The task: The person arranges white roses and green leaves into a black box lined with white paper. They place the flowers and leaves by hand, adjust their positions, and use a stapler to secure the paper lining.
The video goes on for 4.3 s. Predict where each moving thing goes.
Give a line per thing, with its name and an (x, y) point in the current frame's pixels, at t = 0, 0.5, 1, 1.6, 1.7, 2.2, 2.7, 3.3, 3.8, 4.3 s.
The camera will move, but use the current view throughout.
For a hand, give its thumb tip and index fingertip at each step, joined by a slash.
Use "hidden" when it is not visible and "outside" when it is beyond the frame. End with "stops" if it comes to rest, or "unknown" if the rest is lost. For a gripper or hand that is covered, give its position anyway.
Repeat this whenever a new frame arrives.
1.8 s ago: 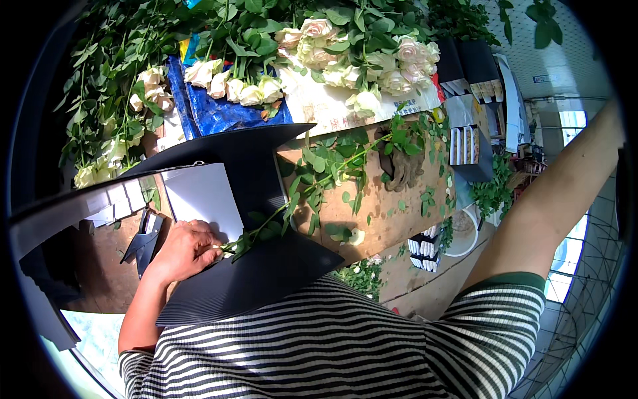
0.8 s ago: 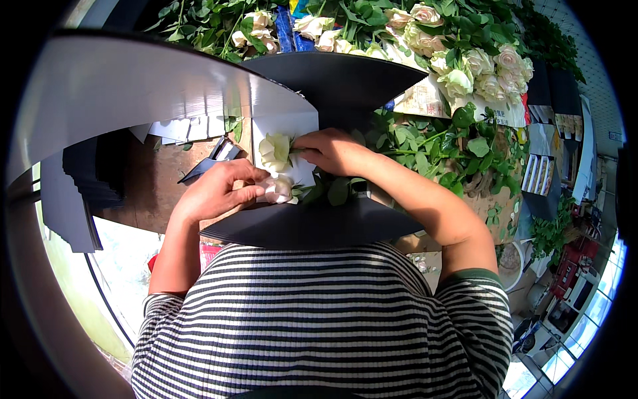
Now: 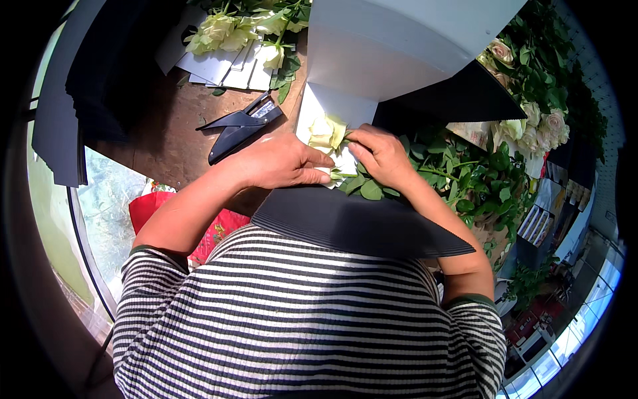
white rose with leafy stem: (409, 155) (407, 162) (419, 166) hidden hidden hidden hidden hidden hidden hidden
white rose with leafy stem: hidden hidden hidden (589, 86) (597, 95) hidden (613, 239) (421, 149) (413, 165) hidden
left hand: (326, 178)/(328, 162) (309, 173)/(312, 167) (318, 188)/(325, 151) (311, 187)/(324, 152) (310, 187)/(324, 152) (314, 184)/(326, 148) (312, 184)/(326, 148) (316, 183)/(330, 151) (326, 184)/(342, 125) (311, 188)/(332, 133)
right hand: (351, 146)/(347, 137) (353, 162)/(345, 152) (359, 169)/(351, 151) (592, 97)/(596, 88) (597, 101)/(600, 93) unknown

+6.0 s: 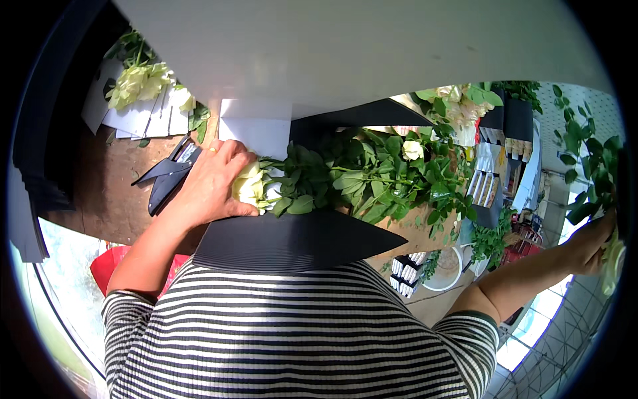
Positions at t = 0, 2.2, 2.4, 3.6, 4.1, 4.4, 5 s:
pale pink rose with leafy stem: hidden hidden hidden (470, 127) (494, 193) (531, 256) (533, 145)
left hand: (250, 212)/(253, 157) (252, 211)/(258, 163) (257, 210)/(259, 164) (242, 206)/(250, 138) (239, 206)/(247, 134) (232, 205)/(240, 130) (251, 181)/(256, 116)

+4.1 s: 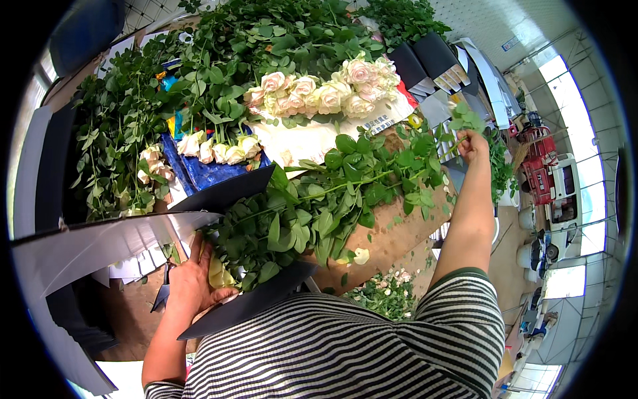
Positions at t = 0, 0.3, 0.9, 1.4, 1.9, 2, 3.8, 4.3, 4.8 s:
long white paper strip: (100, 249) (100, 249) (100, 249) (100, 249) (217, 286) (216, 291) (316, 337) (263, 324) (311, 327)
pale pink rose with leafy stem: (461, 135) (536, 160) (444, 67) hidden hidden hidden hidden hidden hidden
cream-pink rose with leafy stem: hidden hidden hidden hidden hidden hidden hidden (306, 204) (279, 262)
left hand: (231, 293)/(207, 239) (227, 295)/(201, 239) (223, 273)/(199, 226) (223, 261)/(199, 226) (223, 263)/(204, 238) (212, 260)/(200, 241) (248, 294)/(246, 268) (218, 253)/(219, 237) (248, 296)/(240, 288)
right hand: (474, 133)/(470, 135) (535, 159)/(536, 152) (449, 77)/(449, 66) (243, 145)/(190, 54) (287, 268)/(263, 267) (286, 280)/(261, 280) unknown

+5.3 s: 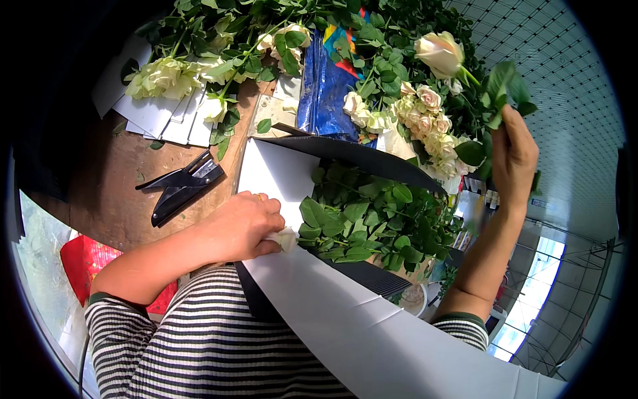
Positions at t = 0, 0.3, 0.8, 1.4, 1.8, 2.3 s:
cream-pink rose with leafy stem: (344, 246) (326, 252) hidden hidden hidden hidden
pale pink rosebud with leafy stem: (488, 90) (350, 215) (344, 224) (351, 231) stops
small bunch of white roses: (384, 85) (383, 85) (382, 86) (381, 87) (547, 57) hidden
left hand: (273, 250)/(272, 232) (268, 251)/(270, 237) (285, 236)/(298, 206) (274, 252)/(277, 224) (273, 253)/(277, 224) (271, 249)/(279, 219)
right hand: (495, 123)/(496, 100) (367, 229)/(357, 216) (333, 232)/(323, 219) (389, 96)/(366, 77) (536, 59)/(547, 60) unknown

